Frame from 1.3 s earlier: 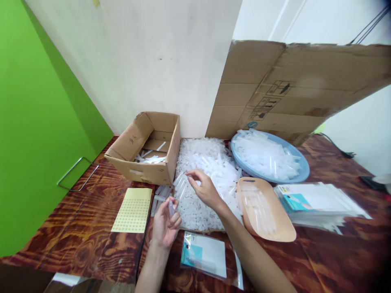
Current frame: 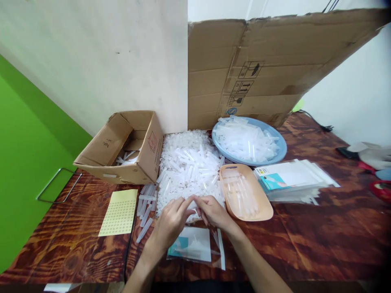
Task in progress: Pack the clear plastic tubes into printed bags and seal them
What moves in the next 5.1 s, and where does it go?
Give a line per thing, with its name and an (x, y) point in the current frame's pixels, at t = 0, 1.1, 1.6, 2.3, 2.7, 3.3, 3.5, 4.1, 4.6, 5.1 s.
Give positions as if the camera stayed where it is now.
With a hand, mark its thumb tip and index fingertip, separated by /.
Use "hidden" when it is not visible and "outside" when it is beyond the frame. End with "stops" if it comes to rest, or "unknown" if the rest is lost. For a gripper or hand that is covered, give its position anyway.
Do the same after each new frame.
printed teal and white bag: (192, 244) (196, 247) (181, 252) (184, 243) (187, 227) (191, 206) (197, 224) (201, 246) (210, 236) (178, 210)
clear plastic tube: (197, 207) (224, 210) (222, 242) (211, 218) hidden hidden hidden hidden hidden hidden
left hand: (192, 210)/(193, 196) (184, 254)/(190, 234) (175, 277)/(170, 245) (178, 231)/(177, 229) (177, 217)/(179, 214) (183, 224)/(189, 218) (198, 233)/(203, 226) (185, 200)/(185, 207) (113, 148)/(118, 140) (173, 206)/(175, 198)
right hand: (195, 196)/(199, 214) (223, 216)/(214, 205) (227, 244)/(221, 241) (213, 222)/(219, 222) (203, 216)/(198, 217) (204, 205)/(198, 198) (205, 202)/(202, 203) (198, 221)/(188, 222) (212, 205)/(206, 199) (200, 206)/(192, 200)

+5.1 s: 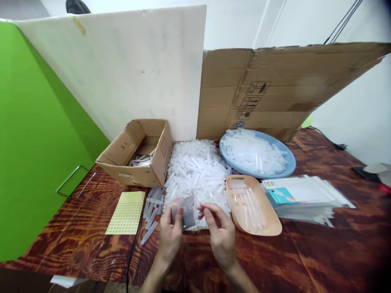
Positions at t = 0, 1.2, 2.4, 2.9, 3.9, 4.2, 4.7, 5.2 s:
printed teal and white bag: (184, 212) (194, 221) (194, 224) (194, 224) (201, 248) (201, 242) (265, 289) hidden
left hand: (180, 208)/(181, 201) (189, 243)/(188, 240) (188, 240)/(189, 252) (184, 236)/(186, 249) (199, 262)/(193, 266) (200, 259)/(192, 264) outside (209, 222)/(211, 229)
right hand: (206, 209)/(199, 203) (206, 242)/(208, 246) (207, 238)/(210, 246) (206, 233)/(211, 245) (215, 253)/(217, 260) (221, 248)/(219, 255) (303, 287)/(268, 255) (305, 245)/(302, 237)

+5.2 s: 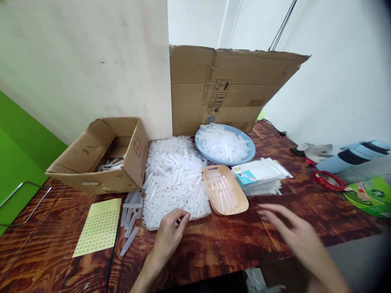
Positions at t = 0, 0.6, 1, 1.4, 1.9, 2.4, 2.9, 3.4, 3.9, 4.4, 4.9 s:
printed teal and white bag: (257, 171) (257, 171) (249, 174) (161, 202) (171, 236) (174, 236) (172, 240) (176, 243) stops
clear plastic tube: hidden (246, 184) (253, 196) (197, 203) (196, 195) (183, 219) hidden hidden hidden hidden hidden
clear plastic tube: (129, 241) (129, 241) (129, 241) (129, 241) (129, 241) (129, 241) (129, 241) (132, 234) (135, 228) (154, 231) (168, 222)
left hand: (189, 214)/(192, 220) (171, 209)/(174, 217) (171, 198)/(179, 203) (159, 203)/(165, 205) (165, 235)/(167, 242) (166, 225)/(171, 232) (165, 233)/(169, 239) (156, 225)/(157, 224) (134, 223)/(128, 214) (157, 225)/(158, 224) (176, 217)/(174, 221)
right hand: (263, 213)/(262, 208) (238, 185)/(236, 180) (243, 185)/(242, 176) (196, 205)/(191, 189) (199, 192)/(200, 188) (191, 204)/(192, 206) (192, 210)/(185, 222) (175, 201)/(173, 203) (164, 212)/(166, 212) (165, 218)/(167, 218) (174, 213)/(180, 216)

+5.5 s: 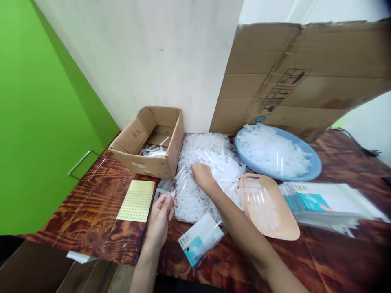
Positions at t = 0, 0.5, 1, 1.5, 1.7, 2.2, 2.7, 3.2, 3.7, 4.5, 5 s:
printed teal and white bag: (200, 239) (200, 239) (200, 239) (200, 239) (200, 239) (200, 239) (205, 239) (204, 248) (206, 241) (210, 214) (215, 265)
clear plastic tube: (172, 198) (178, 198) (201, 209) (207, 217) (212, 219) (211, 217) (231, 215) (244, 220) hidden hidden hidden
left hand: (170, 195)/(175, 200) (184, 198)/(184, 196) (203, 212)/(204, 205) (208, 220)/(207, 207) (215, 226)/(215, 215) (204, 217)/(205, 217) (202, 230)/(197, 216) (200, 242)/(201, 244) (198, 225)/(195, 237) (198, 227)/(205, 213) (216, 218)/(222, 213)
right hand: (189, 173)/(191, 169) (194, 183)/(194, 180) (209, 210)/(207, 205) (211, 216)/(209, 212) (215, 210)/(220, 230) (217, 210)/(221, 228) (228, 214)/(220, 214) (243, 219)/(243, 213) (244, 230)/(224, 221) (236, 219)/(227, 204) (211, 220)/(204, 219)

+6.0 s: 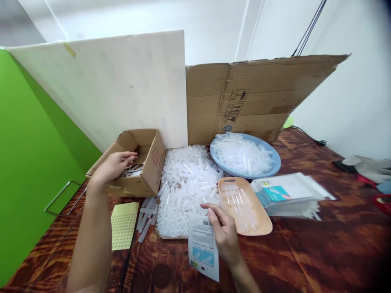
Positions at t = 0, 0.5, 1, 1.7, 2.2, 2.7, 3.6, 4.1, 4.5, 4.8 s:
printed teal and white bag: (203, 247) (199, 243) (190, 206) (183, 204) (186, 215) (185, 220) stops
left hand: (137, 155)/(136, 153) (116, 149)/(115, 143) (198, 238)/(189, 203) (174, 208)/(175, 205) (178, 232)/(179, 233) (178, 242)/(177, 242) (180, 240)/(179, 240) (177, 239)/(177, 238) (175, 239)/(176, 240) (175, 239)/(176, 244)
right hand: (209, 209)/(201, 206) (202, 205)/(196, 205) (202, 213)/(192, 196) (196, 206)/(194, 205) (199, 233)/(198, 233) (198, 235)/(199, 241) (197, 242)/(198, 234) (195, 236)/(196, 242) stops

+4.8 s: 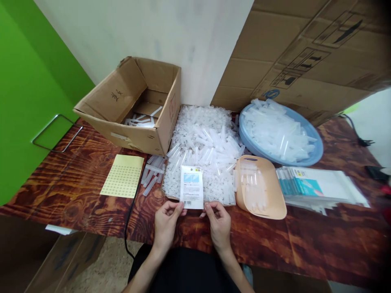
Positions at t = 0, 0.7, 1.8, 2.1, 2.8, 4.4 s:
printed teal and white bag: (192, 187) (192, 190) (195, 197) (198, 201) (200, 195) outside
left hand: (183, 204)/(182, 207) (184, 200)/(181, 211) (190, 207)/(185, 213) (193, 209)/(184, 219) (194, 220)/(202, 202) (192, 198)/(181, 208)
right hand: (206, 204)/(206, 210) (206, 204)/(206, 212) (219, 202)/(213, 209) (216, 211)/(215, 220) (214, 201)/(211, 207) unknown

